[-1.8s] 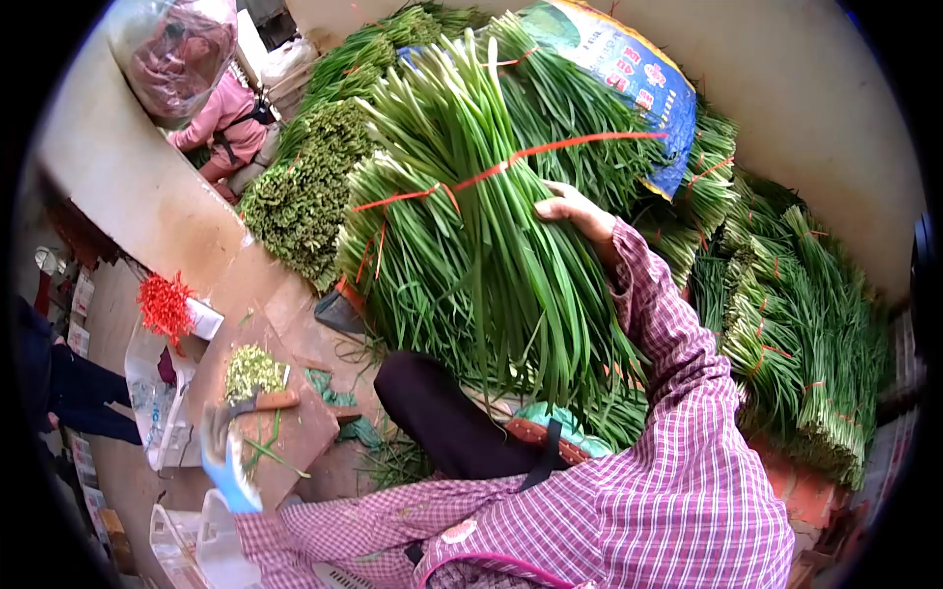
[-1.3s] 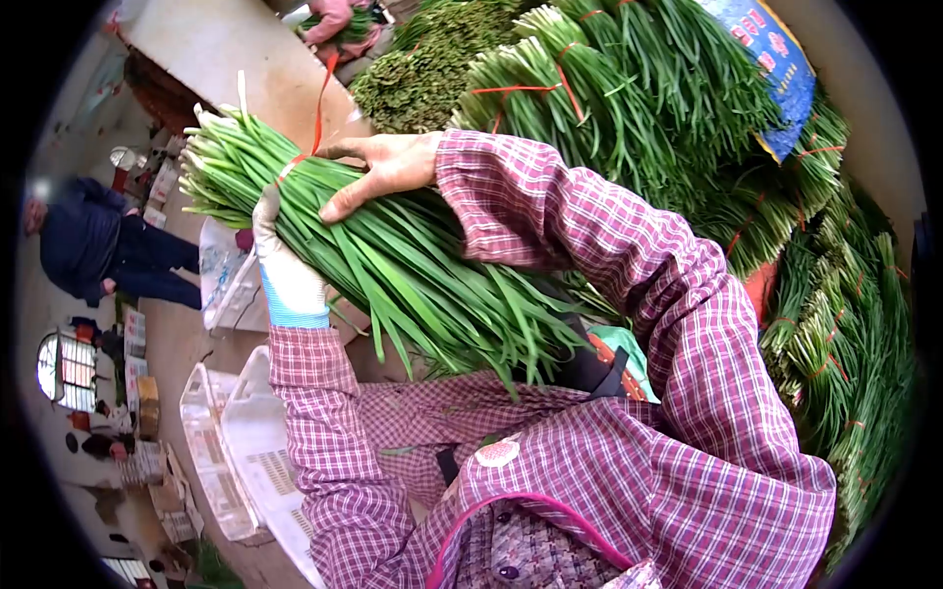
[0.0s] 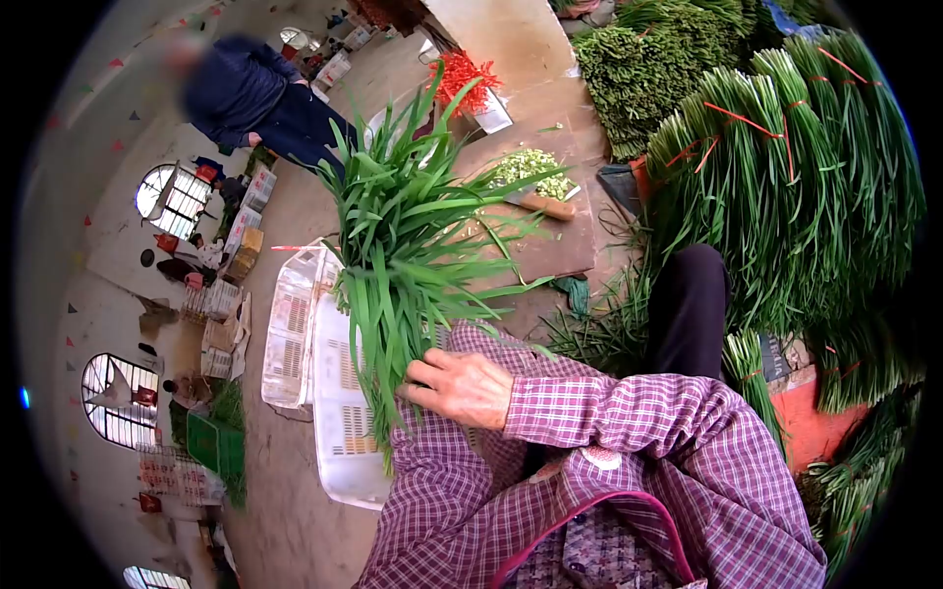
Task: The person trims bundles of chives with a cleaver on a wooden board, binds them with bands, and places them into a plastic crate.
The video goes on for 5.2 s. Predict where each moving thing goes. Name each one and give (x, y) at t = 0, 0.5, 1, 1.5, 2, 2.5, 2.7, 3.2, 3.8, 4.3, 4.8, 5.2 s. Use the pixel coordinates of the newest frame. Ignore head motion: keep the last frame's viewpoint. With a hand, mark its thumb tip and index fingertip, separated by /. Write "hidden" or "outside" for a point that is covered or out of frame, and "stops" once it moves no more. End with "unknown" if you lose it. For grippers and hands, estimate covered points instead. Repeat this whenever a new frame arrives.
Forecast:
chive bundle with red tie: (395, 243) (414, 259) (453, 211) (684, 134) (883, 373) (819, 411) (749, 365) stops
chive bundle with red tie: (872, 140) (872, 140) (872, 140) (872, 140) (872, 140) (872, 140) (872, 140) hidden hidden (825, 226) (549, 221) (452, 226)
left hand: (343, 274)/(366, 246) (347, 277)/(356, 246) (469, 250)/(452, 204) (569, 183)/(550, 111) (508, 206)/(531, 189) (499, 227)/(514, 213) (494, 227)/(506, 213) (475, 220)/(484, 206) (521, 188)/(536, 172) (711, 173)/(722, 151) (403, 160)/(431, 142) (330, 261)/(338, 240)
right hand: (430, 396)/(404, 384) (601, 281)/(594, 267) (487, 300)/(501, 170) (697, 181)/(712, 72) (820, 385)/(850, 336) (761, 392)/(786, 370) (818, 319)/(822, 314) unknown

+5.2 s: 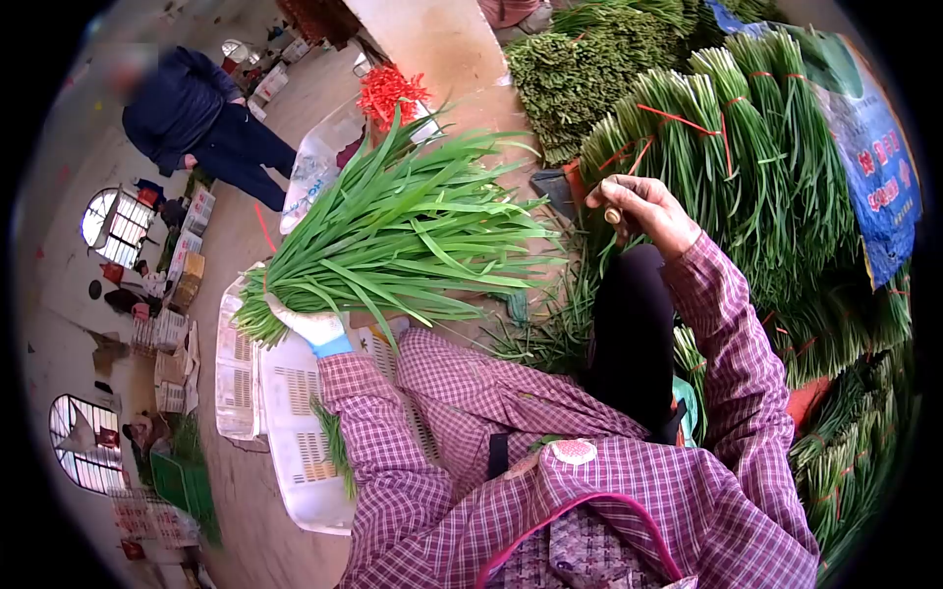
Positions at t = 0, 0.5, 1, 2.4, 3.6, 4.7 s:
chive bundle with red tie: (386, 243) (360, 266) (350, 275) (355, 280) (307, 313) (334, 311)
left hand: (266, 291)/(273, 268) (259, 314)/(260, 286) (258, 324)/(267, 293) (265, 348)/(274, 323) (312, 360)/(277, 326) (305, 365)/(307, 344)
right hand: (600, 188)/(587, 202) (457, 244)/(461, 236) (420, 253)/(434, 235) (460, 256)/(456, 276) (345, 228)/(328, 272) (370, 345)/(373, 314)

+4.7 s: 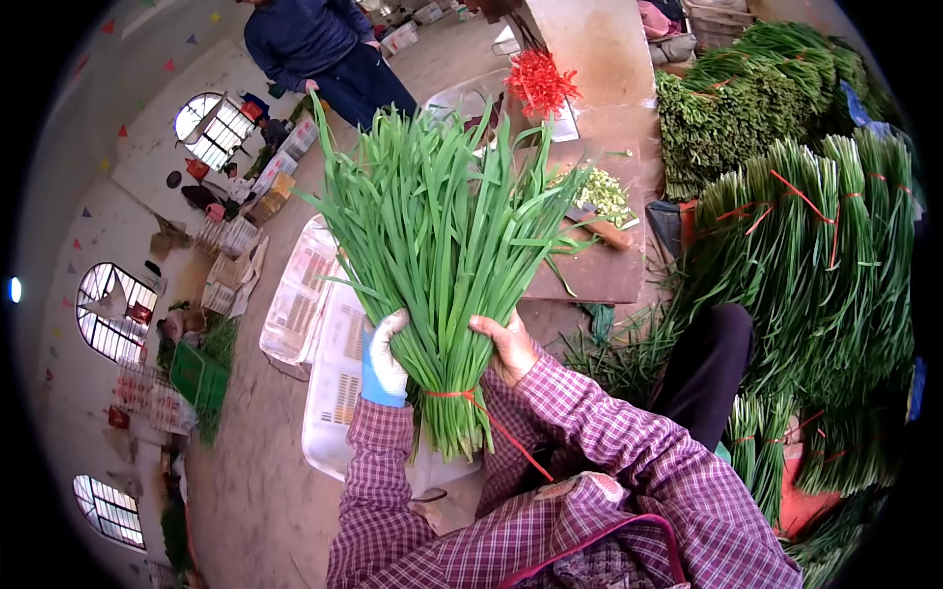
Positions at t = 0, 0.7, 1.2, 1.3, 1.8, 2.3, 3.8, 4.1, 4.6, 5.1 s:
chive bundle with red tie: (439, 272) (454, 286) (473, 318) (480, 317) (487, 321) (501, 316) (503, 318) (493, 325) (491, 332) (452, 336)
left hand: (395, 316)/(402, 295) (412, 330)/(401, 305) (418, 356)/(413, 332) (418, 356)/(420, 336) (428, 354)/(429, 337) (438, 355)/(430, 332) (457, 351)/(451, 333) (449, 340)/(451, 325) (451, 348)/(442, 325) (424, 380)/(419, 360)
right hand: (472, 318)/(481, 288) (500, 303)/(499, 287) (538, 298)/(537, 288) (563, 286)/(562, 278) (670, 235)/(676, 219) (567, 296)/(577, 281) (630, 190)/(637, 182) (505, 368)/(503, 341) (520, 367)/(522, 346) (577, 248)/(584, 229)

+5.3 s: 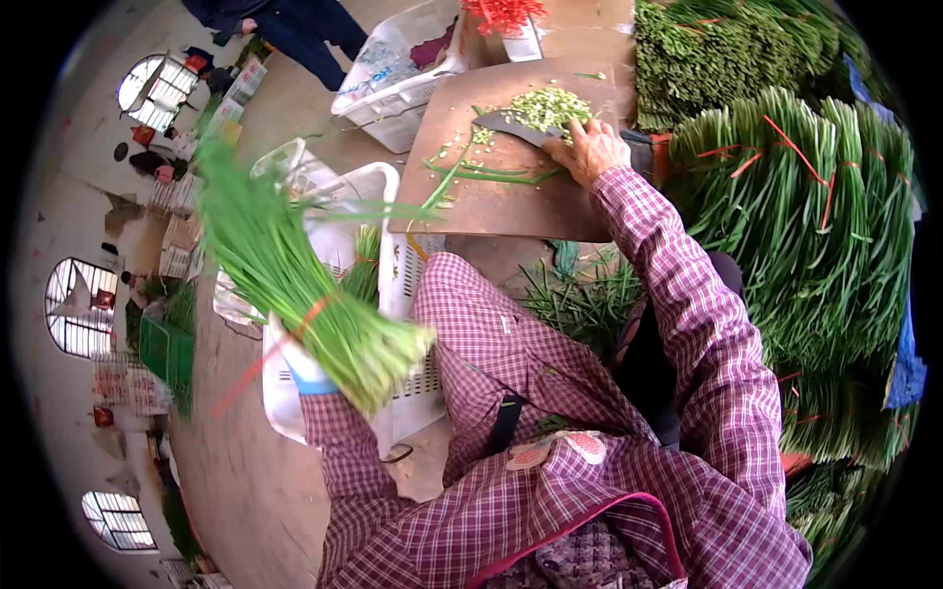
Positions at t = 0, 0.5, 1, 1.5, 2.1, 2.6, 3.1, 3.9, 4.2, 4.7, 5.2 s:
chive bundle with red tie: (292, 280) (404, 204) (418, 178) (408, 186) (405, 185) (410, 186) (411, 190) (412, 188) (407, 190) (419, 341) (462, 400)
cleaver with wooden handle: (536, 137) (581, 139) (544, 146) (536, 158) (528, 169) (529, 170) (520, 155) (518, 158) (537, 132) (532, 139) (532, 139)
left hand: (277, 311)/(302, 282) (390, 203)/(417, 203) (469, 170)/(425, 100) (492, 191)/(469, 118) (492, 181)/(472, 137) (496, 183)/(474, 134) (499, 184)/(481, 139) (499, 188)/(470, 122) (452, 211)/(439, 135) (412, 306)/(428, 267) (455, 389)/(472, 361)
right hand: (557, 153)/(572, 132) (572, 151)/(584, 134) (562, 201)/(572, 178) (555, 217)/(565, 189) (546, 221)/(559, 196) (547, 213)/(562, 204) (535, 185)/(546, 177) (537, 182)/(544, 166) (552, 156)/(552, 130) (506, 182)/(496, 158) (544, 255)/(547, 226)

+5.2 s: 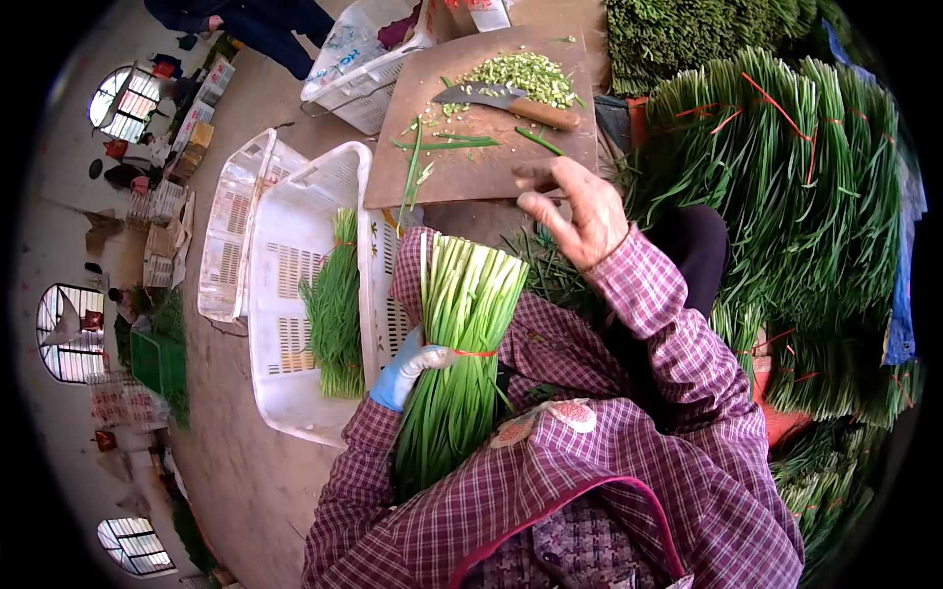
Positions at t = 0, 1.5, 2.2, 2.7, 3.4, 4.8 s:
chive bundle with red tie: (454, 371) (448, 369) (441, 367) (435, 371) (407, 369) (391, 369)
left hand: (446, 359)/(460, 331) (446, 354)/(446, 324) (442, 347)/(440, 323) (419, 354)/(426, 343) (390, 357)/(410, 334) (352, 365)/(377, 318)
right hand: (526, 208)/(527, 180) (504, 224)/(512, 209) (462, 293)/(475, 272) (547, 143)/(560, 138) (458, 222)/(451, 196) (453, 340)/(449, 328)

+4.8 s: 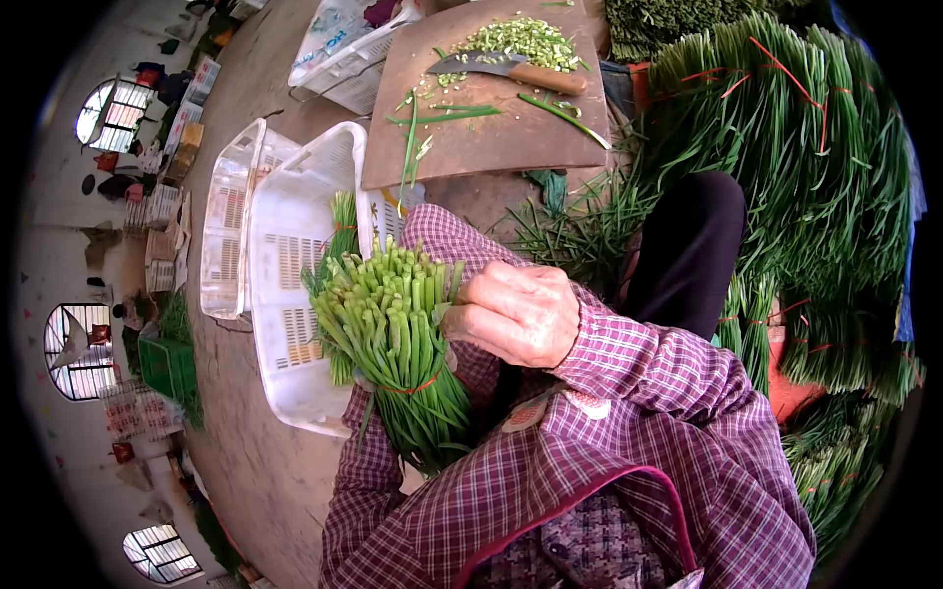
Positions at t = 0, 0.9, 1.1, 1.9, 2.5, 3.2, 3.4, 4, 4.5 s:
chive bundle with red tie: (401, 361) (397, 364) (402, 367) (430, 370) (423, 316) (331, 135) (354, 155) (337, 169) (358, 174)
left hand: (359, 358)/(382, 306) (364, 375)/(387, 310) (368, 378)/(391, 312) (390, 411)/(414, 346) (437, 354)/(401, 250) (215, 104)/(242, 60) (192, 121)/(241, 70) (188, 225)/(206, 176) (226, 248)/(241, 185)
right hand: (467, 328)/(462, 315) (686, 91)/(664, 71) (498, 263)/(505, 221) (475, 278)/(468, 260) (525, 219)/(522, 201) (269, 81)/(279, 42) (224, 112)/(266, 68) (608, 103)/(595, 70) (485, 200)/(459, 167)

